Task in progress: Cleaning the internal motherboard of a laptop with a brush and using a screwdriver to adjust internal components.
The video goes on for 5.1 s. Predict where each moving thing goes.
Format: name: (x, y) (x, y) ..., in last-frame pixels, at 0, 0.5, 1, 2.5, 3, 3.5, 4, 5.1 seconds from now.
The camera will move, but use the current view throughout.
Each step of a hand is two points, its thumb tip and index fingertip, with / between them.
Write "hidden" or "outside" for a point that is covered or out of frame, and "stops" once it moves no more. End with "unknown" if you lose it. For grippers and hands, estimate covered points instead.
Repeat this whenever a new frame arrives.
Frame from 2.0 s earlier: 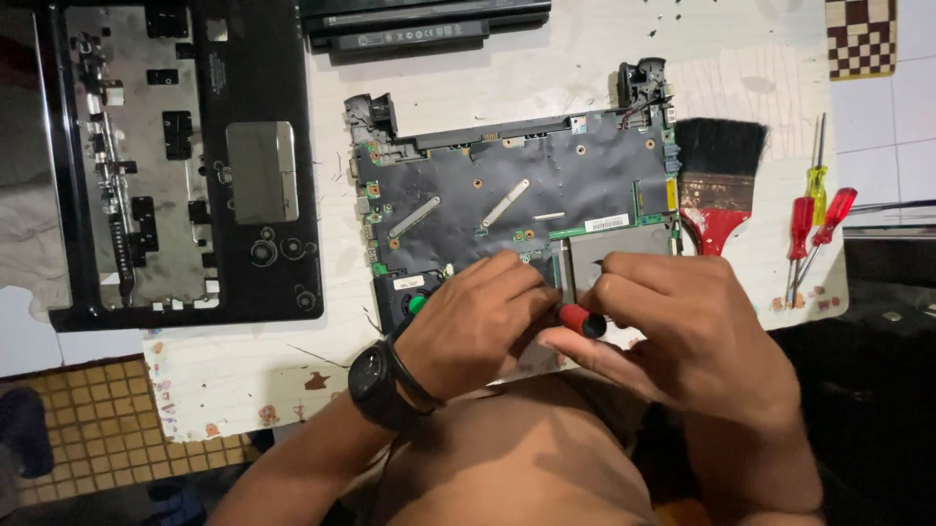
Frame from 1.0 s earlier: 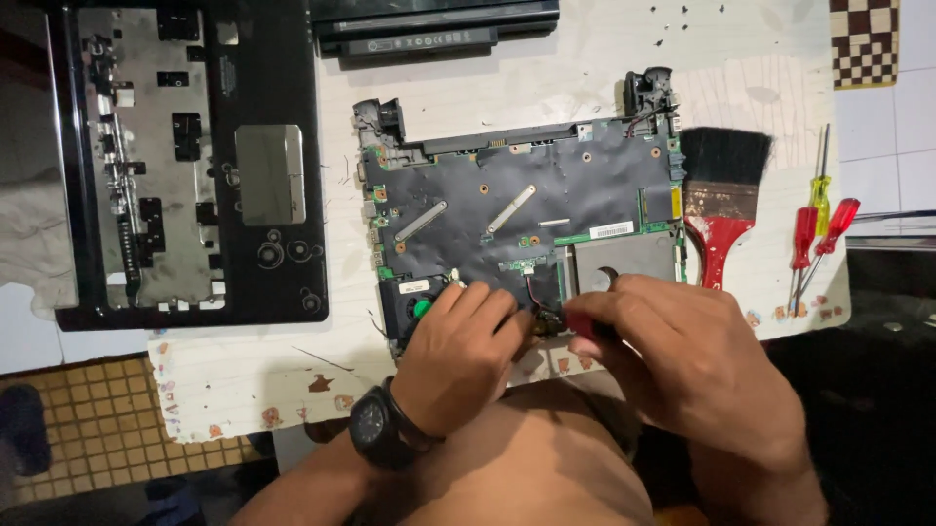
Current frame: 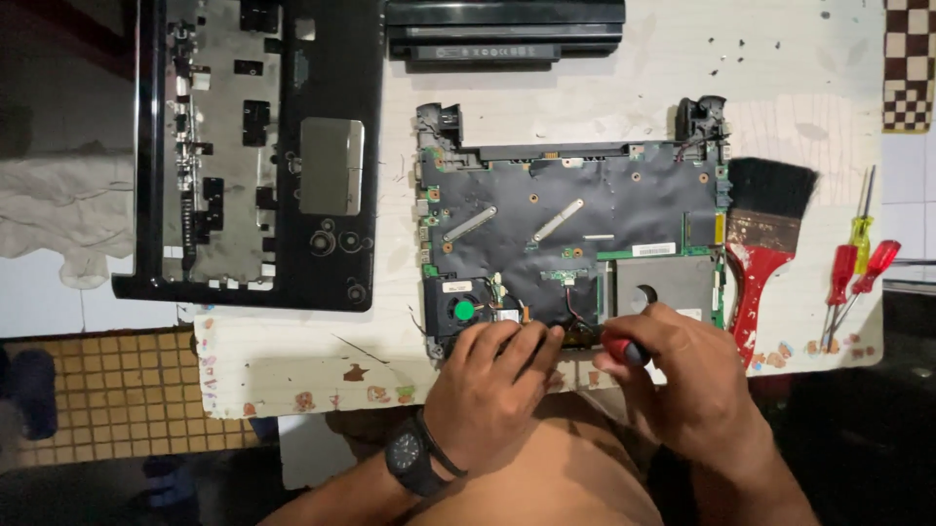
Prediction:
red and black handled screwdriver: (620, 349) (637, 327) (637, 344) (607, 359) (640, 347) (817, 282) (782, 311) (733, 312)
left hand: (558, 368)/(559, 329) (531, 374)/(553, 329) (537, 356)/(551, 325) (541, 367)/(557, 329) (549, 364)/(562, 331) (562, 379)/(558, 336) (535, 394)/(514, 326) (474, 175)/(473, 175)
right hand: (603, 355)/(609, 327) (636, 331)/(653, 304) (650, 365)/(671, 344) (582, 367)/(600, 343) (629, 365)/(629, 335) (799, 284)/(811, 248) (739, 307)/(767, 314) (679, 302)/(722, 275)

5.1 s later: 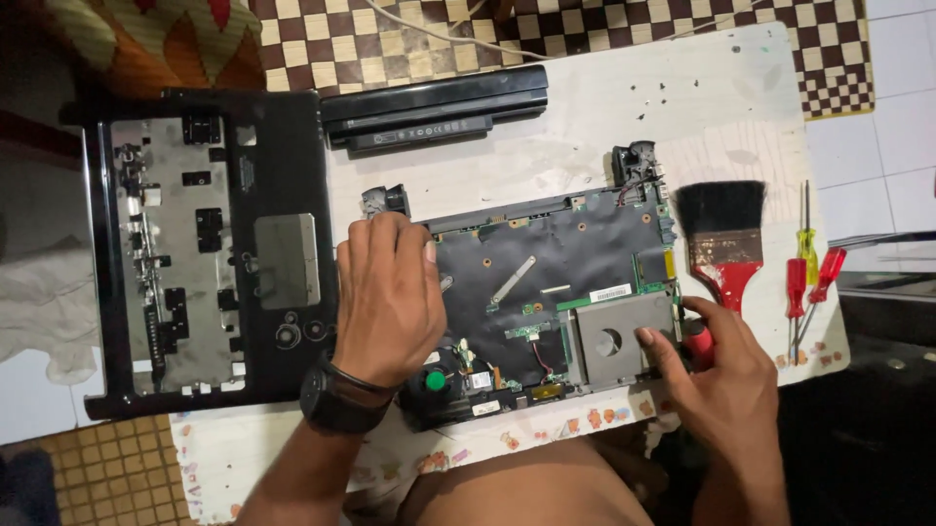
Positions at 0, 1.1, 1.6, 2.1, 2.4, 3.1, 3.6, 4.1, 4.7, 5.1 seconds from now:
red and black handled screwdriver: (699, 340) (699, 337) (696, 338) (822, 299) (935, 147) (758, 78) (754, 79) (765, 80) (640, 287) (603, 313)
left hand: (425, 252)/(426, 250) (413, 275)/(353, 232) (401, 274)/(376, 236) (402, 273)/(390, 229) (404, 268)/(384, 225) (394, 255)/(375, 223) (396, 258)/(376, 226) (396, 260)/(376, 227) (475, 339)/(465, 285) (484, 356)/(487, 331)
right hand: (647, 336)/(684, 304) (652, 335)/(686, 302) (651, 336)/(684, 301) (835, 269)/(811, 260) outside (777, 63)/(775, 52) (772, 65)/(771, 53) (788, 64)/(783, 51) (673, 298)/(650, 254) (633, 325)/(612, 281)

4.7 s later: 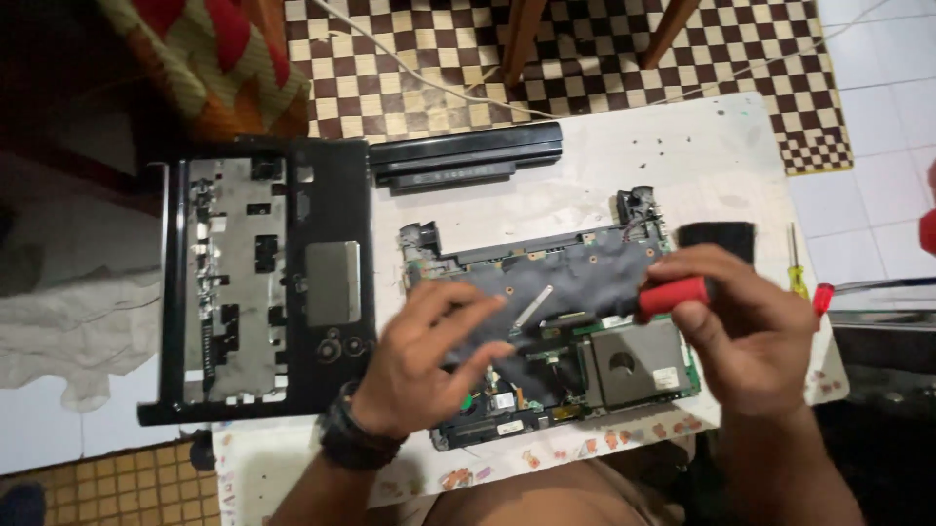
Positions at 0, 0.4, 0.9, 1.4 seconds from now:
red and black handled screwdriver: (651, 301) (619, 325) (599, 398) (571, 406)
left hand: (506, 348)/(498, 301) (515, 363)/(516, 342) (443, 315)/(451, 302) (443, 327)/(449, 316)
right hand: (679, 308)/(658, 274) (646, 334)/(626, 298) (615, 431)/(621, 377) (583, 428)/(595, 388)

